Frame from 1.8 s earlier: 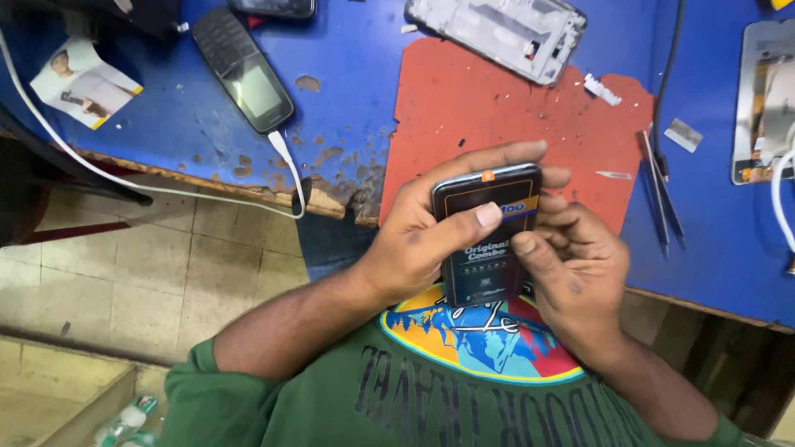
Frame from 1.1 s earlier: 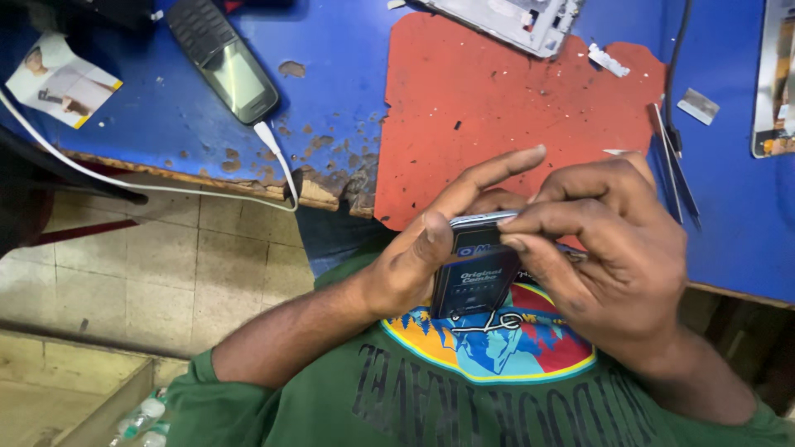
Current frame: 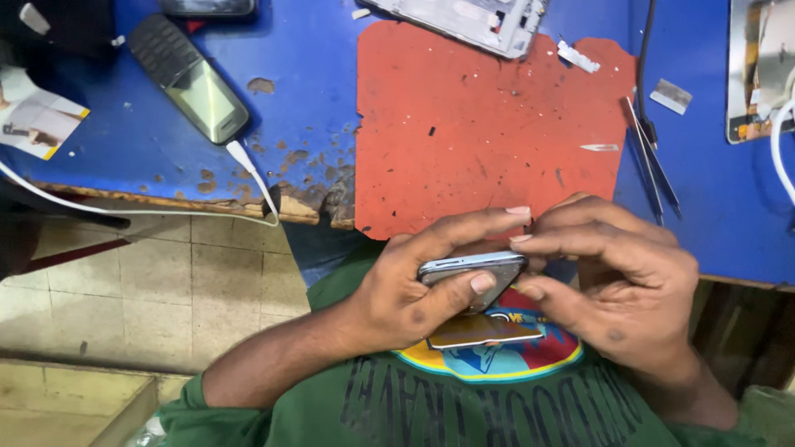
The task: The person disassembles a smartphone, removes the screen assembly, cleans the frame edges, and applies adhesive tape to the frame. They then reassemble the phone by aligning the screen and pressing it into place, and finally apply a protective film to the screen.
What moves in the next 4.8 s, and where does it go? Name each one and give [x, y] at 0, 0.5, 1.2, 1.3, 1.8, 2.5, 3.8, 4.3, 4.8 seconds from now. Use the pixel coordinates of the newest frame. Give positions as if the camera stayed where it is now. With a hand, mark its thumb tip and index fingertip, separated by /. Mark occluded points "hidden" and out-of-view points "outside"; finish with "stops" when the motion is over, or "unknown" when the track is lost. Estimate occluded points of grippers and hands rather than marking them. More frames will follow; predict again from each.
light blue smartphone frame with battery: [472, 277] [476, 274] [482, 285] [480, 283] [484, 283] [460, 274] [451, 273] [434, 268] [428, 268]
replacement screen with printed black film: [484, 330] [490, 331] [496, 348] [497, 350] [488, 344] [460, 318] [450, 323] [436, 320] [431, 323]
left hand: [487, 283]/[507, 225] [492, 284]/[519, 230] [490, 296]/[479, 265] [491, 295]/[485, 269] [473, 288]/[473, 265] [446, 267]/[437, 241] [438, 264]/[418, 244] [415, 259]/[389, 237] [409, 257]/[381, 235]
right hand: [525, 282]/[533, 240] [520, 272]/[527, 244] [508, 289]/[518, 262] [507, 289]/[518, 261] [505, 289]/[516, 250] [503, 270]/[517, 220] [488, 294]/[503, 276] [493, 308]/[499, 286] [489, 311]/[487, 289]

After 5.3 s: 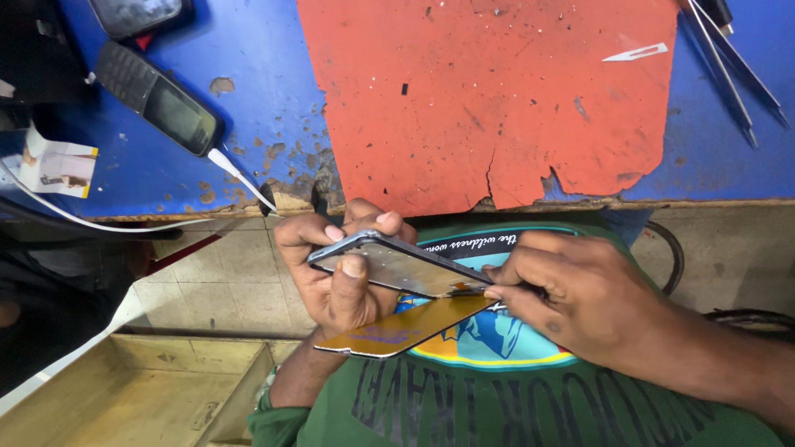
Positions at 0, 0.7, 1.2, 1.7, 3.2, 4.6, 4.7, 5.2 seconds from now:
light blue smartphone frame with battery: [400, 263] [412, 245] [438, 227] [475, 184] [523, 139] [513, 127] [510, 124] [481, 92]
replacement screen with printed black film: [404, 327] [435, 297] [464, 268] [506, 216] [576, 195] [571, 170] [575, 165] [552, 100]
left hand: [359, 260]/[333, 238] [392, 254]/[380, 222] [355, 297]/[336, 293] [403, 275]/[380, 271] [435, 270]/[412, 264] [429, 273]/[405, 272] [430, 276]/[408, 274] [391, 203]/[380, 211]
right hand: [497, 300]/[510, 286] [459, 306]/[444, 275] [517, 245]/[497, 202] [568, 205]/[543, 181] [668, 151]/[600, 180] [672, 121]/[596, 169] [679, 115]/[605, 157] [687, 35]/[601, 16]

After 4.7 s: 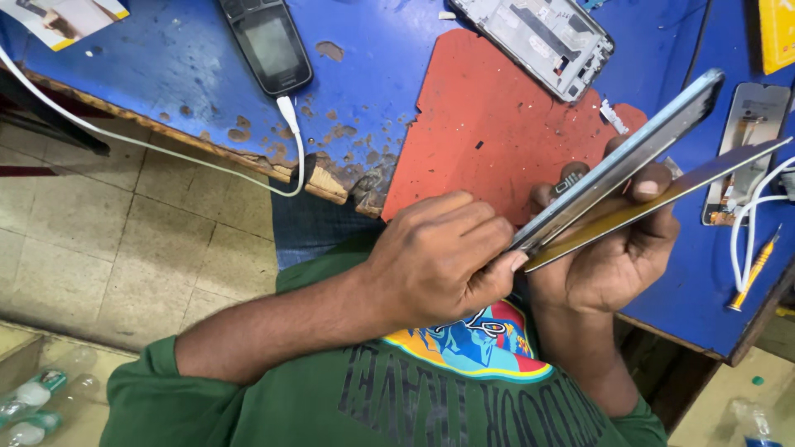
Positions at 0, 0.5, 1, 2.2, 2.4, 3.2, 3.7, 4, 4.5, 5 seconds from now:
light blue smartphone frame with battery: [615, 168] [583, 142] [580, 139] [608, 119] [612, 117] [604, 235] [597, 224] [582, 225] [566, 192] [553, 202]
replacement screen with printed black film: [655, 205] [637, 166] [627, 163] [638, 147] [638, 150] [602, 242] hidden hidden hidden hidden
left hand: [517, 254]/[495, 248] [500, 187]/[462, 192] [514, 201]/[503, 206] [515, 214]/[527, 157] [528, 202]/[527, 168] [499, 207]/[560, 194] [516, 210]/[571, 200] [503, 216]/[569, 209] unknown
right hand: [673, 206]/[632, 215] [678, 169]/[641, 138] [671, 169]/[637, 143] [683, 171]/[658, 128] [670, 171]/[687, 133] [623, 242]/[671, 229] [593, 231]/[624, 216] [581, 239]/[609, 216] [559, 227]/[549, 205] [548, 241]/[556, 221]

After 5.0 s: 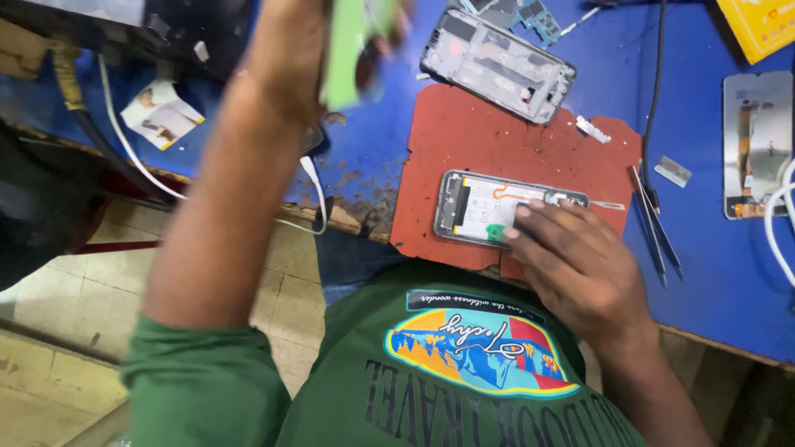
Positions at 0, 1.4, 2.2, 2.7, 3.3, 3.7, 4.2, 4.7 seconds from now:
pale green smartphone with cracked black screen: [354, 47] [528, 227] [581, 240] [591, 242] [600, 245] [604, 247] [585, 251] [569, 260]
left hand: outside [457, 161]/[577, 165] [546, 211]/[603, 224] [572, 231]/[612, 210] [582, 239]/[624, 210] [598, 262]/[634, 200] [570, 251]/[609, 209] [558, 240]/[601, 208]
right hand: [518, 248]/[513, 228] [633, 278]/[639, 266] [689, 196]/[680, 198] [707, 198]/[689, 203] [705, 202]/[689, 208] [669, 222]/[670, 225] [631, 235]/[635, 235] [621, 235]/[619, 232]

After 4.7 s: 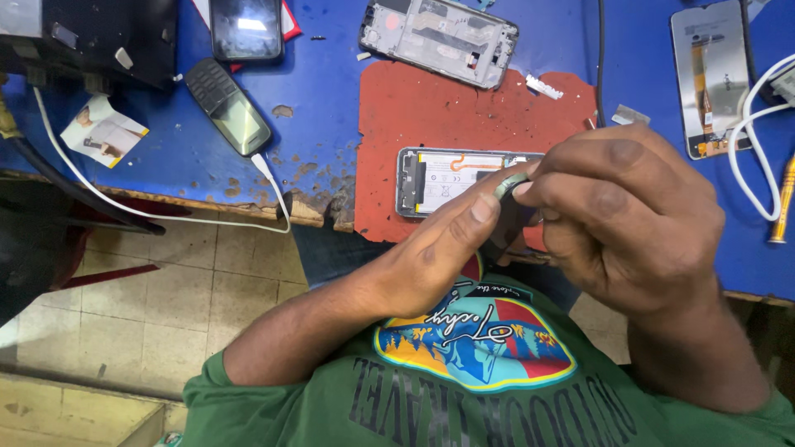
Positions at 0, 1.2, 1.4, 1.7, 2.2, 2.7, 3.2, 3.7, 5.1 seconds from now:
pale green smartphone with cracked black screen: [503, 220] [500, 240] [486, 260] [466, 282] [450, 289] stops
left hand: [484, 199]/[539, 164] [482, 201]/[506, 253] [478, 215]/[503, 263] [464, 239]/[506, 259] [456, 242]/[453, 254] [447, 245]/[442, 252] [444, 249]/[438, 253] [449, 260]/[435, 258] [449, 264]/[437, 253]
right hand: [547, 185]/[537, 181] [542, 206]/[527, 189] [540, 221]/[520, 202] [547, 236]/[501, 217] [514, 246]/[480, 225] [508, 244]/[480, 228] stops

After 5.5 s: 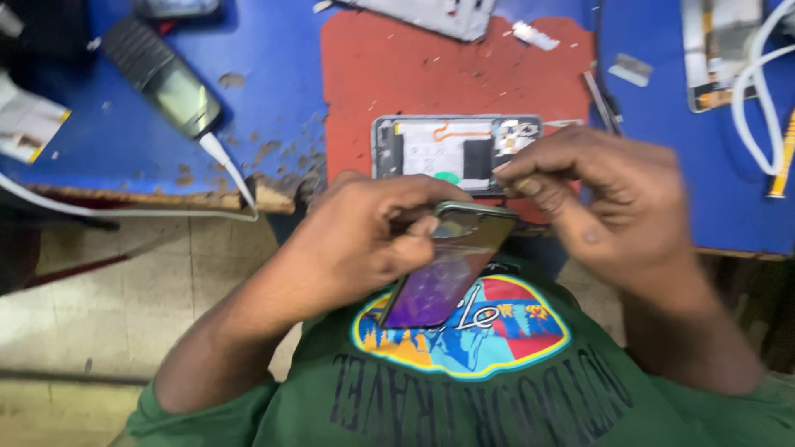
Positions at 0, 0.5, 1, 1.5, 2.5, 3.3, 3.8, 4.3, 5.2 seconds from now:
pale green smartphone with cracked black screen: [447, 267] [456, 251] [441, 224] [436, 191] [435, 222] [438, 234] [456, 232] [456, 238] [439, 229]
black and orange screen protector pack: hidden hidden hidden hidden [661, 91] [501, 138] [505, 144] [490, 159] [484, 164]
left hand: [430, 233]/[465, 194] [422, 203]/[462, 181] [399, 177]/[436, 149] [389, 145]/[420, 118] [406, 188]/[453, 151] [416, 196]/[400, 200] [415, 172]/[479, 165] [419, 175]/[481, 197] [404, 160]/[475, 161]
right hand: [516, 178]/[509, 168] [733, 60]/[736, 46] outside outside [563, 48]/outside [505, 158]/[452, 86] [509, 167]/[487, 147] [503, 173]/[486, 160] [477, 169]/[445, 139]

